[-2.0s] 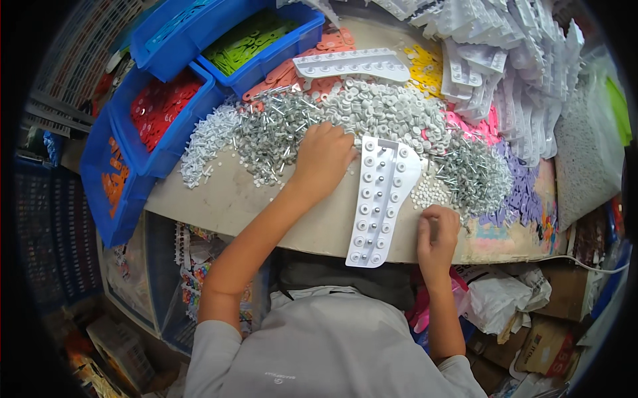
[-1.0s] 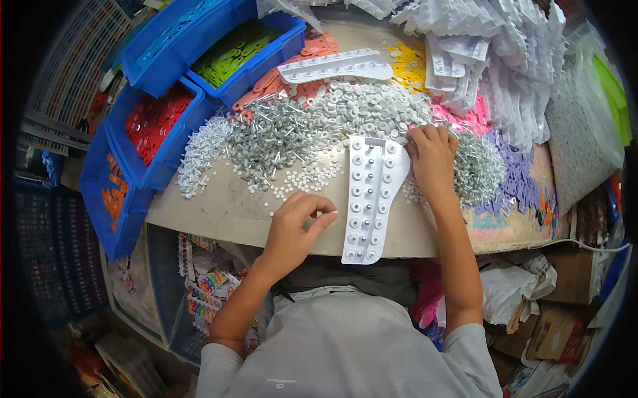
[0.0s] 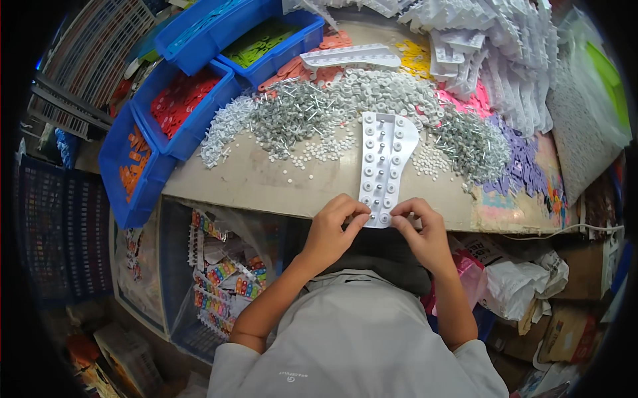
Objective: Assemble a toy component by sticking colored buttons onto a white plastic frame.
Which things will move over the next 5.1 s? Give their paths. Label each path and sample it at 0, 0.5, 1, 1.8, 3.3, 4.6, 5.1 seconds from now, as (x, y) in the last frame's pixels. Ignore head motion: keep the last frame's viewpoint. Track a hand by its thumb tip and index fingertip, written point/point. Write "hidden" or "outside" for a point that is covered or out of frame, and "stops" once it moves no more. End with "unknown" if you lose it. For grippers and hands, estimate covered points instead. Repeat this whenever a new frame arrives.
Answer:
orange xylophone key: hidden hidden hidden hidden hidden (382, 151) (342, 136)
red xylophone key: hidden hidden hidden hidden hidden (408, 165) (408, 130)
left hand: (366, 218)/(365, 215) (367, 218)/(366, 213) (313, 184)/(309, 183) (310, 184)/(308, 185) (158, 186)/(158, 177) (387, 175)/(383, 168) (343, 153)/(343, 147)
right hand: (398, 220)/(398, 216) (389, 219)/(393, 216) (425, 205)/(423, 202) (357, 201)/(354, 200) (209, 123)/(205, 116) (419, 156)/(430, 147) (404, 141)/(404, 133)

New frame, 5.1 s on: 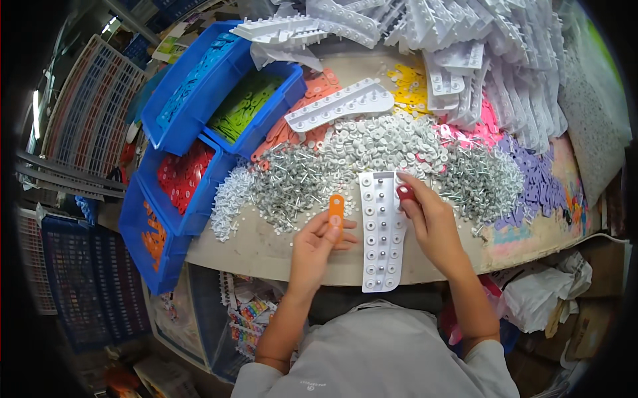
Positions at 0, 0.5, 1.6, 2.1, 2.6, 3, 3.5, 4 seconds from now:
orange xylophone key: (336, 214) (339, 185) hidden hidden hidden (385, 181) stops
red xylophone key: (405, 194) (379, 196) (386, 195) stops
blue xylophone key: hidden hidden hidden hidden hidden hidden (287, 169) (322, 229)
green xylophone key: hidden hidden hidden hidden (252, 100) (369, 114) (432, 225) (384, 225)
left hand: (342, 225)/(343, 212) (331, 190)/(332, 192) (216, 96)/(209, 87) (203, 108)/(203, 100) (208, 104)/(208, 106) (180, 87)/(179, 88) (288, 179)/(287, 165) (330, 228)/(328, 228)
right hand: (403, 203)/(403, 192) (383, 194)/(389, 187) (352, 167)/(348, 150) (252, 136)/(264, 113) (253, 108)/(257, 99) (367, 131)/(366, 97) (449, 215)/(451, 209) (398, 225)/(400, 220)

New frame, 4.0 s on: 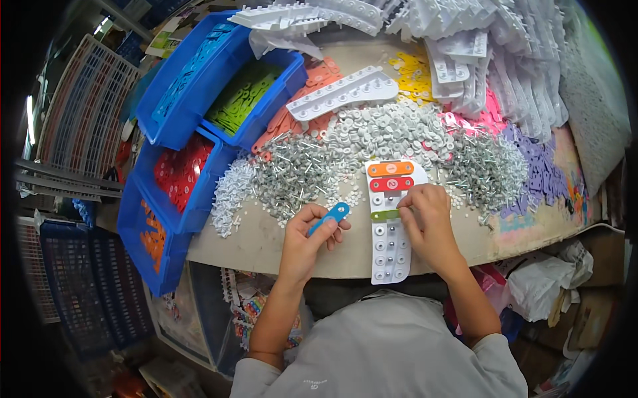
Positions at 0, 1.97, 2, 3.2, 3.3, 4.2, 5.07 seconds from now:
blue xylophone key: (328, 220) (390, 199) stops
salmon xylophone key: hidden hidden hidden (345, 226) (357, 230) (387, 230) (390, 229)
yellow xylophone key: hidden hidden hidden (434, 175) (431, 198) (389, 245) (390, 245)
left hand: (335, 220)/(333, 219) (271, 128)/(270, 128) (272, 128)/(271, 130) (351, 227)/(357, 228) (357, 229)/(364, 231) (374, 229)/(371, 227) (352, 233)/(347, 228)
right hand: (404, 213)/(406, 209) (402, 210)/(412, 194) (404, 206)/(413, 190) (444, 180)/(437, 170) (441, 204)/(436, 196) (403, 244)/(415, 239) (446, 152)/(447, 147)

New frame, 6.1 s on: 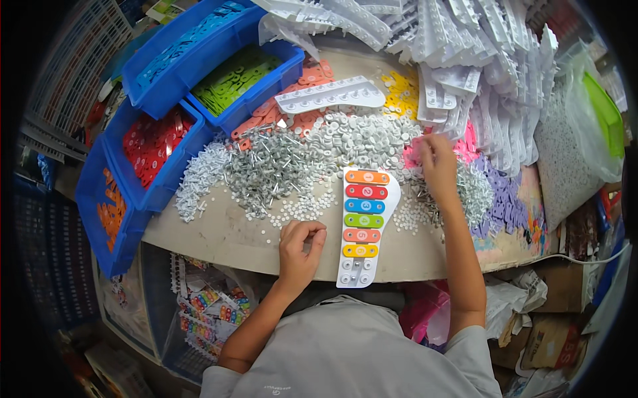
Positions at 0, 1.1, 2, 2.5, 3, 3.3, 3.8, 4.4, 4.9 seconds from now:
pink xylophone key: (426, 134) (375, 261) (357, 265) stops
purple xylophone key: hidden hidden hidden hidden (491, 221) (388, 277) (356, 285) (355, 278) (354, 280)
left hand: (320, 232)/(319, 230) (332, 252)/(327, 234) (319, 261)/(313, 243) (318, 252)/(315, 242) (314, 253)/(311, 241) (359, 284)/(355, 277) (340, 284)/(333, 285) (344, 276)/(329, 282) (269, 238)/(268, 237)
right hand: (422, 146)/(422, 139) (385, 260)/(390, 256) (480, 230)/(479, 226) (495, 213)/(498, 209) (489, 213)/(487, 208) (390, 276)/(393, 272) (371, 289)/(376, 290) (370, 276)/(381, 282) (399, 251)/(403, 256)

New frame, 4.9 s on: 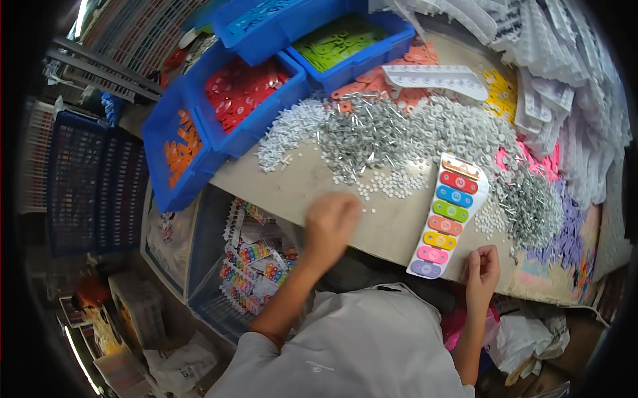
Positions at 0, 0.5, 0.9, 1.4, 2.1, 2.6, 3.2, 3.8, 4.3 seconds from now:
small white plastic pin: hidden hidden hidden hidden (329, 172) (443, 157) hidden hidden (447, 162)
small white plastic pin: hidden hidden (533, 274) (549, 270) (518, 221) (479, 174) hidden hidden (476, 174)
left hand: (352, 205)/(351, 204) (275, 165)/(271, 164) (282, 164)/(277, 162) (283, 161)/(278, 158) (324, 173)/(322, 161) (436, 156)/(439, 159) (450, 155)/(440, 156) (455, 162)/(441, 162) (312, 133)/(309, 131)
right hand: (469, 252)/(470, 259) (460, 254)/(462, 257) (529, 262)/(529, 262) (547, 263)/(551, 262) (546, 255)/(547, 255) (481, 172)/(477, 172) (477, 171)/(480, 176) (473, 173)/(480, 185) (552, 245)/(557, 242)

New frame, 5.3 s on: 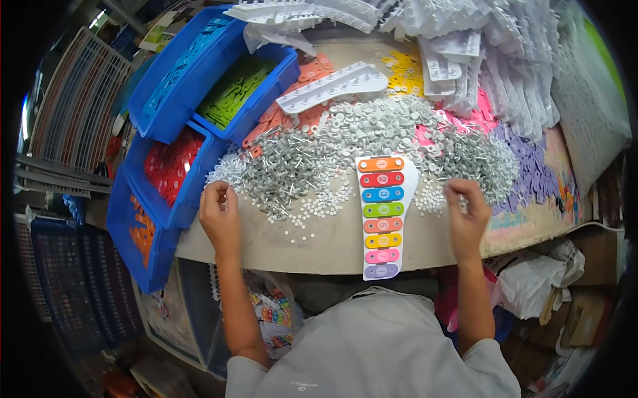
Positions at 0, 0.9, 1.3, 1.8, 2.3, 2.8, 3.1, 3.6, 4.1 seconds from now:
left hand: (226, 187)/(225, 186) (356, 183)/(359, 177) (365, 175)/(364, 176) (375, 173)/(360, 174) (359, 177)/(351, 173) (231, 197)/(228, 193) (237, 188)/(234, 186) (216, 201)/(217, 201) (350, 198)/(355, 195)
right hand: (449, 191)/(451, 187) (401, 177)/(415, 168) (398, 173)/(411, 166) (392, 175)/(401, 169) (400, 180)/(408, 166) (518, 207)/(518, 205) (514, 210)/(516, 208) (510, 203)/(510, 203) (406, 194)/(407, 198)

